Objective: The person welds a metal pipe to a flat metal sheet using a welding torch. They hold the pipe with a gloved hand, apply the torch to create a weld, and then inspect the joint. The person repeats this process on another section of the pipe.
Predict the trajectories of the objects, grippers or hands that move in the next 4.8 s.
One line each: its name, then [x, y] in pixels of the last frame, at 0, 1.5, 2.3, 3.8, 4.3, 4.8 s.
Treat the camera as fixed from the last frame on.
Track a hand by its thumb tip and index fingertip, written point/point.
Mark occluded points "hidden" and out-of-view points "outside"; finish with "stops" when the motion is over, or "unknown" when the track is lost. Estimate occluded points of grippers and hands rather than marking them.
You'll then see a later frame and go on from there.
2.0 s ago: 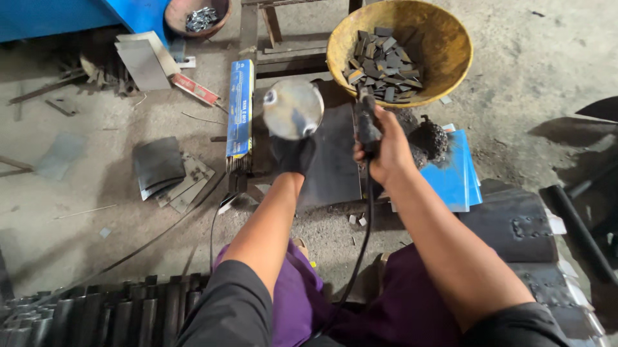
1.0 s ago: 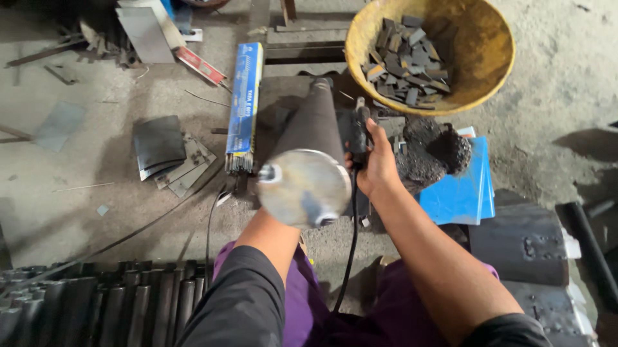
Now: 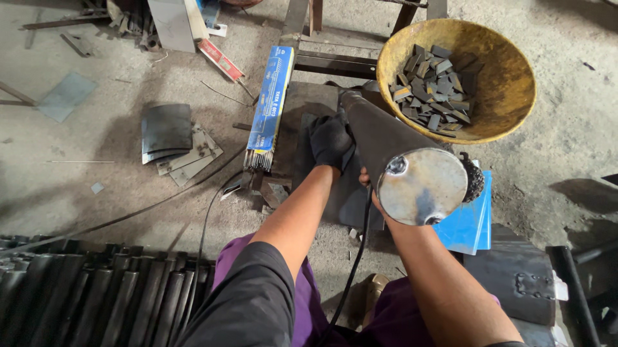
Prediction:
dark metal pipe with capped end: [394, 149] [265, 152] [261, 155] [350, 142] [320, 132] [312, 114]
black welding electrode holder: hidden [376, 152] [371, 152] [410, 143] [408, 144] [385, 131]
left hand: [348, 124]/[345, 120] [355, 134]/[351, 128] [356, 135]/[354, 128] [351, 120]/[350, 113] [362, 107]/[363, 100] [353, 132]/[354, 109]
right hand: [393, 148]/[371, 147] [383, 143]/[374, 140] [378, 142]/[368, 145] [424, 134]/[410, 136] [421, 131]/[408, 139] [372, 144]/[388, 133]

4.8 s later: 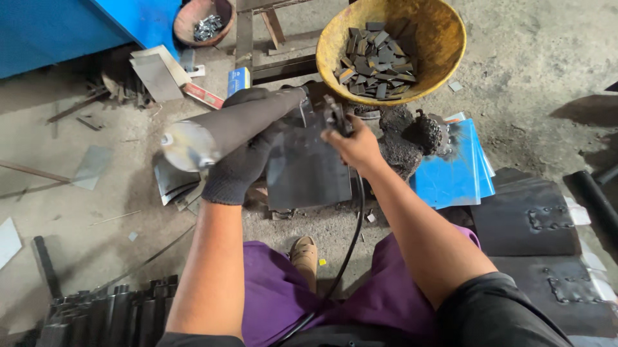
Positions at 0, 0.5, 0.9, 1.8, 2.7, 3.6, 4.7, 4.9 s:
dark metal pipe with capped end: [237, 125] [245, 120] [249, 122] [244, 125] [264, 116] [250, 122] [254, 118] [255, 118]
black welding electrode holder: [338, 118] [323, 127] [320, 133] stops
left hand: [281, 129]/[274, 109] [287, 121]/[278, 100] [290, 122]/[288, 104] [290, 122]/[287, 102] [292, 126]/[272, 105] [287, 126]/[267, 111] [290, 123]/[278, 105] [292, 123]/[278, 105]
right hand: [326, 133]/[345, 118] [308, 144]/[329, 127] [308, 152]/[323, 130] [308, 155]/[326, 132] [307, 158]/[316, 126] [311, 152]/[325, 128] stops

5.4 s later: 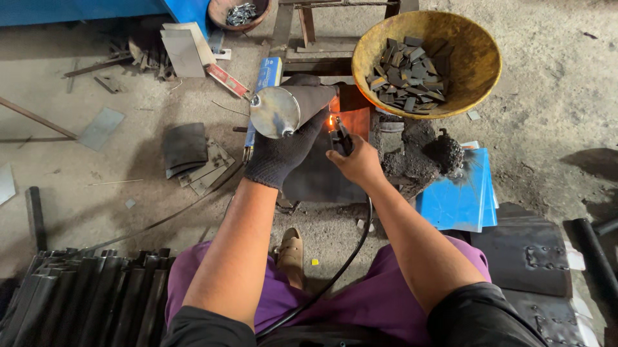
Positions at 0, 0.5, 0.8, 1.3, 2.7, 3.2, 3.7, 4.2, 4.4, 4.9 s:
dark metal pipe with capped end: [290, 107] [291, 106] [303, 104] [318, 96] stops
black welding electrode holder: [341, 138] [340, 137] [365, 134] [406, 135] [426, 135] [421, 136] [418, 161] [338, 192] [309, 204] [301, 194]
thin welding rod: hidden hidden hidden hidden hidden [229, 197] [256, 171] [169, 243] [200, 244] [225, 254]
left hand: [324, 115]/[316, 97] [324, 116]/[319, 96] [324, 119]/[309, 87] [244, 167]/[236, 168] [242, 166]/[238, 169] [212, 239]/[201, 235] [259, 200]/[257, 203] [235, 221]/[242, 220] [236, 214]/[239, 212] [253, 225]/[246, 215]
right hand: [328, 154]/[346, 138] [329, 152]/[345, 138] [368, 125]/[363, 132] [397, 158]/[411, 133] [414, 157]/[430, 141] [406, 153]/[414, 140] [405, 168]/[410, 155] [333, 207]/[337, 197] [306, 218]/[311, 214] [294, 200]/[294, 194]

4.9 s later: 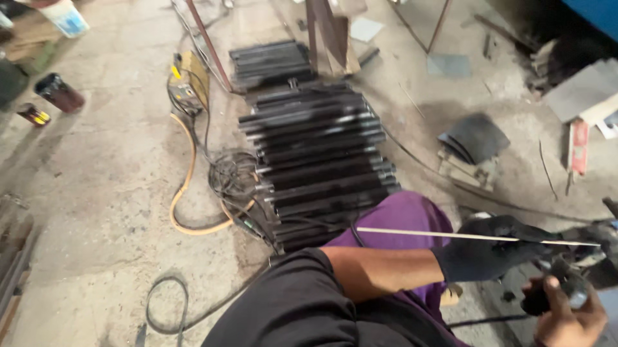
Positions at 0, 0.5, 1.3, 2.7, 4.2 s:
black welding electrode holder: [560, 289] [556, 270] [559, 269] outside outside
thin welding rod: [478, 237] [464, 228] [469, 219] [517, 269] outside
left hand: [537, 259]/[540, 246] [531, 249]/[533, 243] [540, 234]/[544, 230] outside [569, 221]/[553, 189]
right hand: [547, 282]/[551, 279] [541, 272]/[539, 269] [549, 266]/[549, 262] outside outside

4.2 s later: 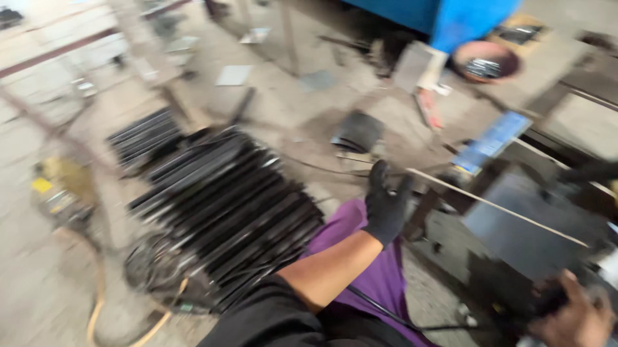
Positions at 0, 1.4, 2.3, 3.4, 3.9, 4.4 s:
dark metal pipe with capped end: [589, 173] [589, 173] outside outside outside outside
black welding electrode holder: [555, 297] [550, 314] outside outside [562, 323] outside
flat grey metal sheet: [526, 222] [526, 222] [540, 217] [551, 236] [548, 228] [545, 218]
thin welding rod: [497, 206] [538, 230] outside outside [566, 244] outside
left hand: [415, 184]/[396, 164] [499, 205]/[490, 196] [490, 226]/[479, 230] outside outside [506, 184]/[496, 178]
right hand: [547, 280]/[547, 277] [549, 317]/[552, 304] outside outside [533, 328]/[602, 320] outside

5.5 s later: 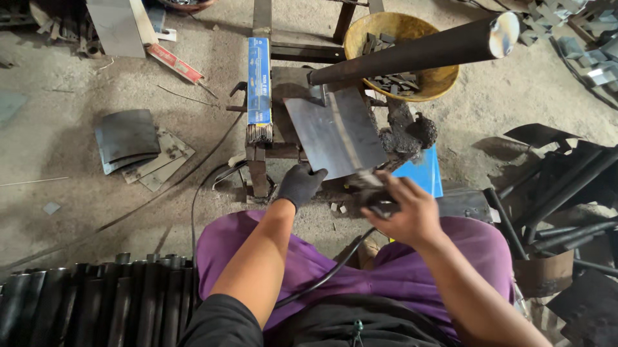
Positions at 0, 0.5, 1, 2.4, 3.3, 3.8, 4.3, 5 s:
dark metal pipe with capped end: [415, 55] [422, 52] [443, 48] [429, 51] [421, 52] [420, 55] [417, 53] [413, 50]
black welding electrode holder: [375, 196] [358, 170] hidden [331, 174] stops
thin welding rod: [344, 133] [331, 121] hidden [311, 130] [312, 130] [308, 130] [314, 132] [310, 128]
left hand: [325, 171]/[320, 178] [325, 172]/[319, 175] [324, 173]/[321, 174] [326, 181]/[315, 187] [326, 194]/[321, 191] [326, 198]/[312, 200] [327, 198]/[315, 196] [327, 196]/[316, 196]
right hand: [368, 208]/[382, 174] [344, 186]/[365, 149] [335, 192]/[346, 153] [327, 196]/[333, 156] stops

